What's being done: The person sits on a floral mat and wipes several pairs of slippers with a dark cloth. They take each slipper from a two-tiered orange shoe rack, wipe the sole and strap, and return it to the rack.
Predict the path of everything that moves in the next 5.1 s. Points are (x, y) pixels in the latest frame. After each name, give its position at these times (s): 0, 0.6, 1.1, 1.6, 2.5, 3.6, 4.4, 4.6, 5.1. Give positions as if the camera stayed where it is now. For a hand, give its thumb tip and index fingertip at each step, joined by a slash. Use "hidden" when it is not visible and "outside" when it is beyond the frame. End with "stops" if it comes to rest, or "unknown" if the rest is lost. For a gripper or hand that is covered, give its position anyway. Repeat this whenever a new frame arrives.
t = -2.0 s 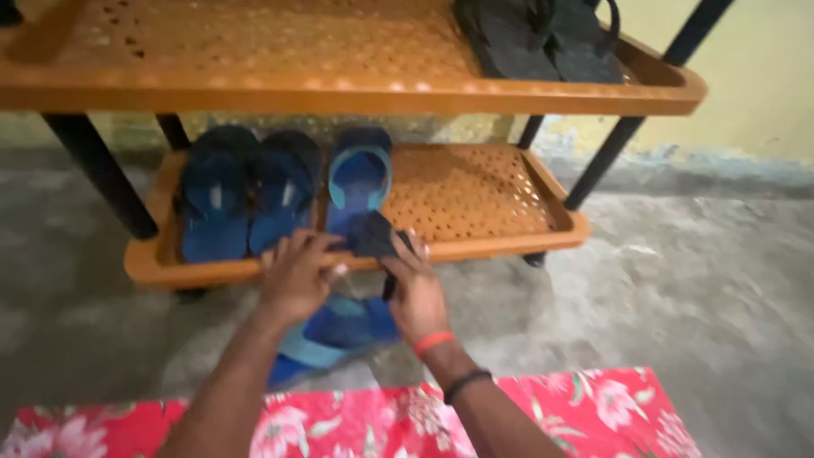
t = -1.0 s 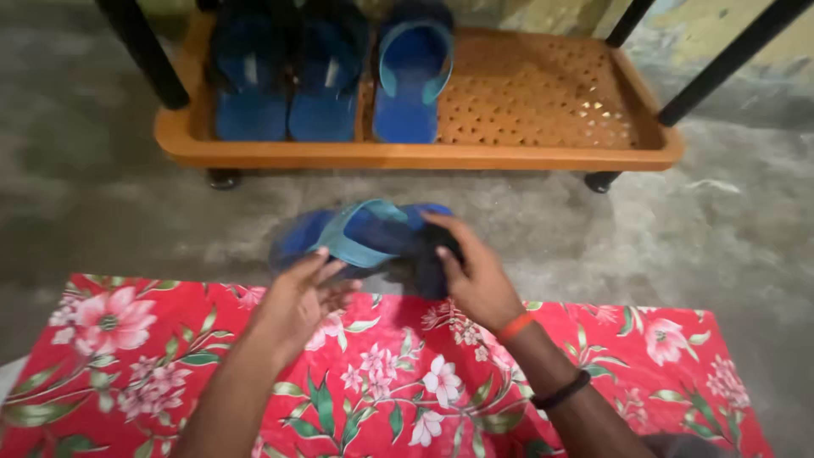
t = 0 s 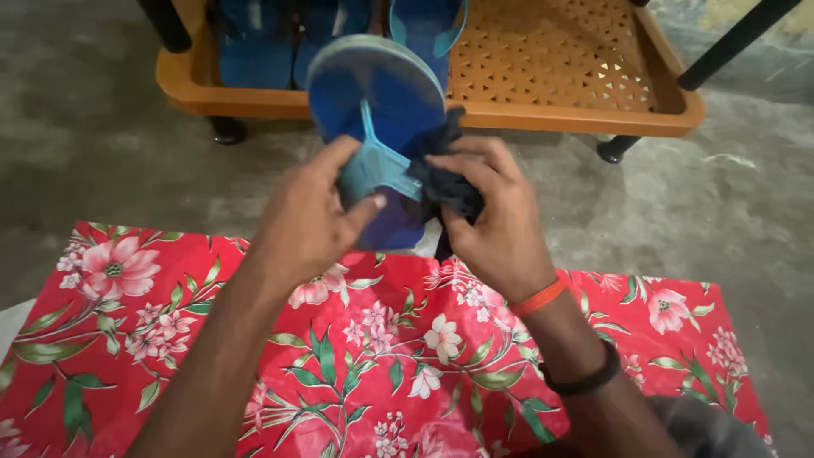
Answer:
blue flip-flop with light blue strap: (378, 142) (384, 144) (394, 139) (387, 145) (382, 146) (343, 155) (346, 158) (338, 161) (336, 162)
dark cloth: (445, 182) (445, 201) (420, 200) (481, 164) (433, 209) (404, 207) (396, 228) (397, 223) (392, 218)
left hand: (377, 206)/(367, 164) (368, 199)/(367, 152) (372, 205)/(371, 157) (371, 198)/(366, 144) (365, 198)/(360, 147) (318, 121)/(288, 53) (281, 108)/(287, 65) (272, 104)/(282, 63) (268, 107)/(281, 68)
right hand: (445, 201)/(431, 159) (429, 213)/(426, 170) (439, 223)/(420, 163) (496, 192)/(474, 136) (436, 229)/(431, 179) (394, 234)/(403, 179) (394, 257)/(374, 184) (402, 259)/(388, 200) (394, 258)/(380, 206)

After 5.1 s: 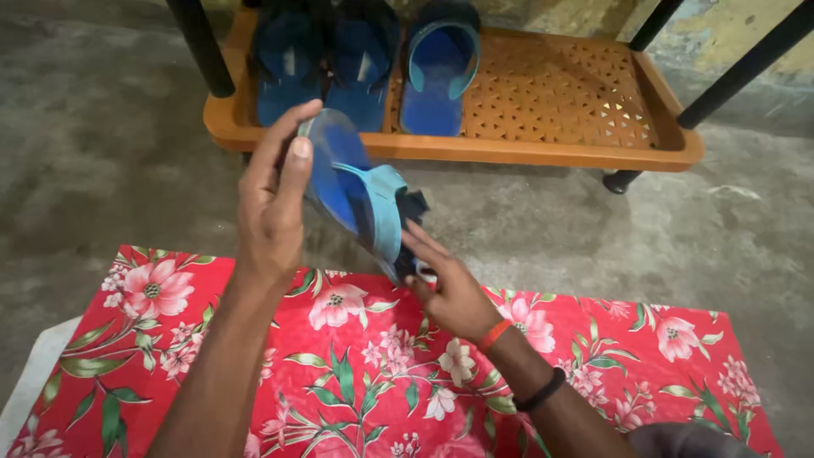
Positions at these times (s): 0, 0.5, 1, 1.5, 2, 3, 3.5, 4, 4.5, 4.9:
blue flip-flop with light blue strap: (359, 191) (379, 197) (370, 200) (370, 198) (397, 209) (389, 198) (384, 197) (379, 198) (371, 199) (380, 204)
dark cloth: (410, 242) (424, 271) (421, 269) (419, 273) (424, 276) (429, 280) (426, 264) (422, 265) (414, 275) (386, 252)
left hand: (302, 145)/(314, 110) (345, 171)/(336, 118) (336, 164)/(331, 112) (333, 164)/(329, 114) (377, 187)/(367, 121) (362, 169)/(351, 111) (354, 165)/(347, 111) (348, 166)/(339, 112) (335, 163)/(329, 111) (342, 174)/(361, 117)
right hand: (411, 280)/(398, 231) (428, 262)/(412, 235) (424, 265)/(407, 237) (414, 257)/(399, 236) (432, 242)/(428, 215) (426, 254)/(419, 229) (433, 245)/(431, 221) (432, 254)/(419, 226) (425, 255)/(409, 235) (424, 258)/(405, 232)

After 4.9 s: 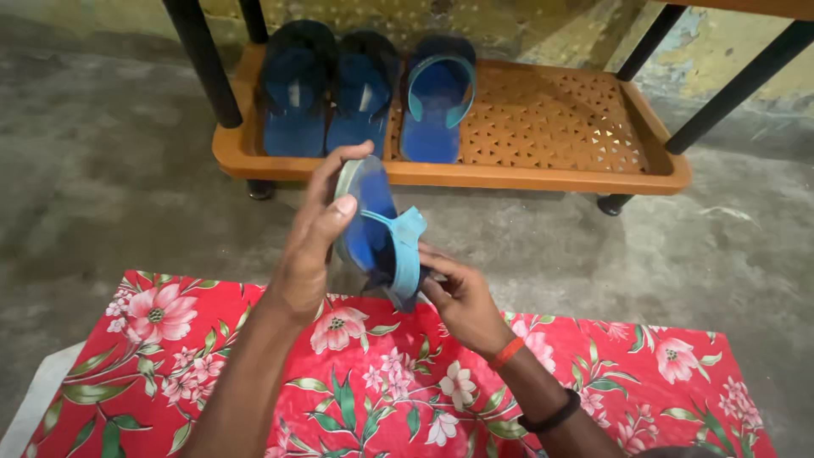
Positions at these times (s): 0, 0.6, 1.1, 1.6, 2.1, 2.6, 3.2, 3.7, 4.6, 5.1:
blue flip-flop with light blue strap: (380, 232) (375, 230) (381, 230) (403, 218) (371, 219) (367, 217) (388, 237) (383, 229) stops
dark cloth: (385, 276) (418, 280) (428, 322) (425, 262) (395, 292) (445, 293) (429, 295) (412, 295) (433, 276) (433, 295)
left hand: (345, 205)/(362, 151) (336, 200)/(350, 149) (341, 204)/(359, 151) (426, 258)/(404, 162) (373, 219)/(345, 149) (347, 202)/(330, 144) (362, 231)/(371, 161) (361, 215)/(356, 153) (364, 213)/(355, 154) (359, 210)/(350, 152)
right hand: (422, 282)/(404, 257) (429, 288)/(413, 263) (439, 317)/(431, 317) (443, 261)/(440, 239) (415, 294)/(403, 268) (467, 273)/(451, 279) (441, 278)/(441, 265) (416, 283)/(408, 264) (436, 274)/(423, 263) (422, 297)/(414, 283)

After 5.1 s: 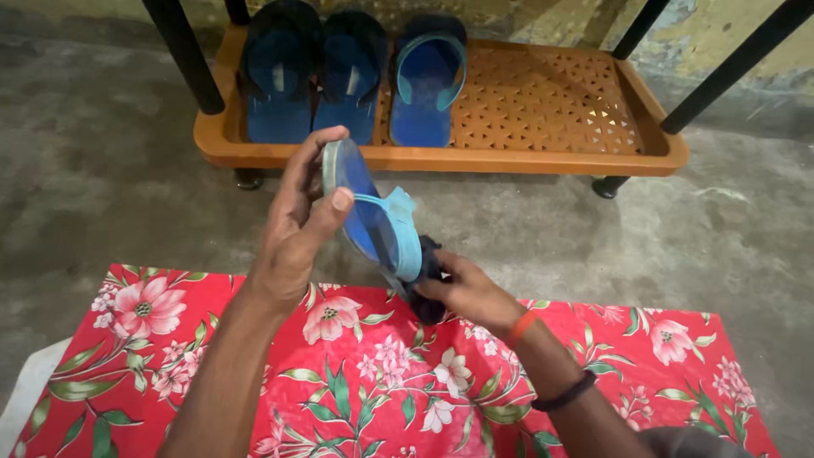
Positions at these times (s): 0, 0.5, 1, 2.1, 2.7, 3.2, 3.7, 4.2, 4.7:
blue flip-flop with light blue strap: (373, 219) (371, 215) (374, 216) (370, 216) (385, 221) (376, 216) (387, 222) (403, 214) (358, 213)
dark cloth: (429, 282) (426, 258) (427, 282) (413, 300) (420, 290) (418, 298) (466, 194) (435, 207) (372, 301)
left hand: (348, 196)/(338, 135) (348, 193)/(338, 134) (352, 198)/(346, 137) (336, 194)/(340, 136) (349, 196)/(366, 138) (335, 190)/(349, 136) (370, 203)/(369, 141) (417, 245)/(397, 145) (320, 171)/(299, 129)
right hand: (417, 285)/(409, 271) (430, 260)/(411, 227) (421, 255)/(399, 253) (424, 277)/(415, 255) (425, 283)/(426, 255) (424, 282)/(415, 256) (502, 206)/(491, 164) (433, 245)/(423, 197) (395, 329)/(374, 312)

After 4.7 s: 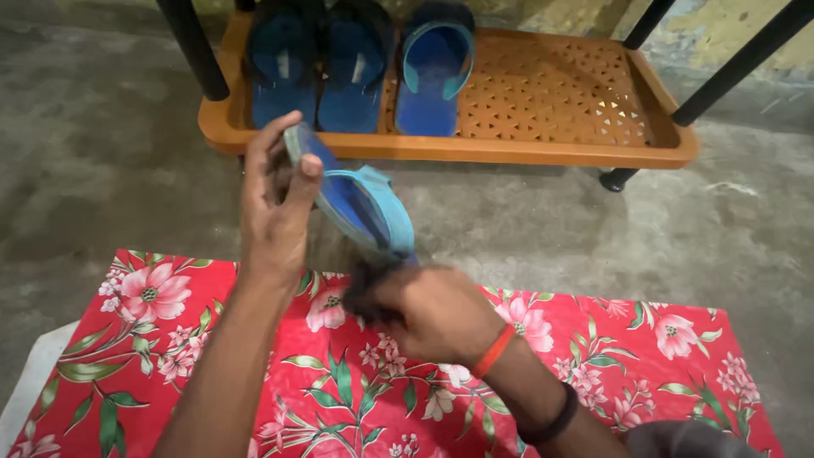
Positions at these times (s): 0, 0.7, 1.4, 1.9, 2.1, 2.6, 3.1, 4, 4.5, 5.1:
blue flip-flop with light blue strap: (355, 201) (390, 217) (409, 228) (370, 200) (387, 202) (381, 206) (371, 204) (375, 201) (371, 201) (342, 186)
dark cloth: (370, 290) (427, 228) (449, 263) (413, 279) (434, 255) (430, 292) (412, 278) (429, 255) (449, 233) (385, 215)
left hand: (315, 157)/(294, 114) (378, 232)/(421, 160) (376, 232)/(414, 156) (340, 171)/(338, 117) (361, 186)/(360, 119) (356, 187)/(359, 123) (348, 181)/(348, 120) (345, 178)/(348, 120) (339, 173)/(338, 115) (367, 199)/(316, 126)
right hand: (394, 318)/(372, 301) (423, 226)/(435, 203) (447, 236)/(457, 215) (418, 261)/(411, 237) (426, 243)/(425, 219) (430, 281)/(414, 274) (413, 279)/(408, 214) (421, 273)/(403, 244) (463, 238)/(437, 201) (387, 276)/(373, 261)

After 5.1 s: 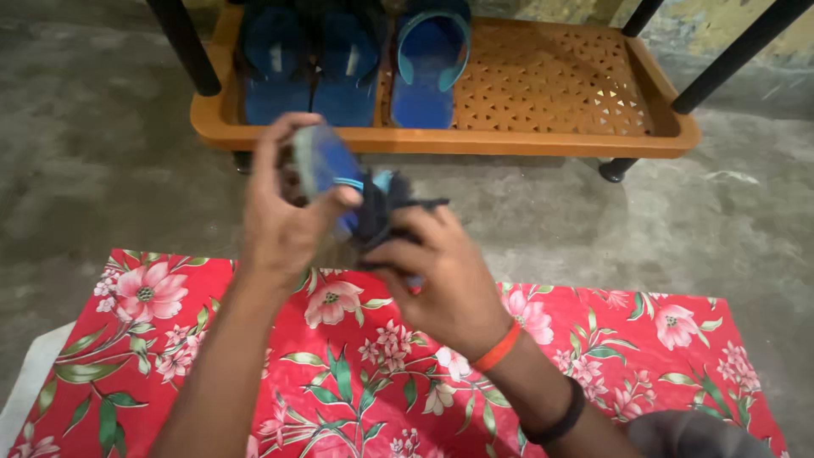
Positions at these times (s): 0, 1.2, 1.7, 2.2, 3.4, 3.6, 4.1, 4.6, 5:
blue flip-flop with light blue strap: (338, 184) (361, 204) (362, 209) (357, 209) (337, 222) (327, 225) (320, 231) (326, 247) (349, 217)
dark cloth: (382, 214) (418, 272) (435, 272) (391, 220) (396, 224) (457, 303) (404, 256) (423, 262) hidden
left hand: (363, 197)/(311, 124) (375, 203)/(332, 122) (351, 200)/(337, 121) (384, 241)/(375, 131) (282, 176)/(283, 137) (264, 175)/(266, 142) (251, 181)/(258, 157) (224, 204)/(257, 181) (273, 166)/(322, 151)
right hand: (384, 275)/(370, 260) (406, 286)/(390, 251) (434, 281)/(416, 265) (397, 244)/(408, 206) (442, 268)/(412, 252) (465, 278)/(439, 278) (444, 266)/(424, 254) (422, 277)/(421, 233) (425, 239)/(428, 226)

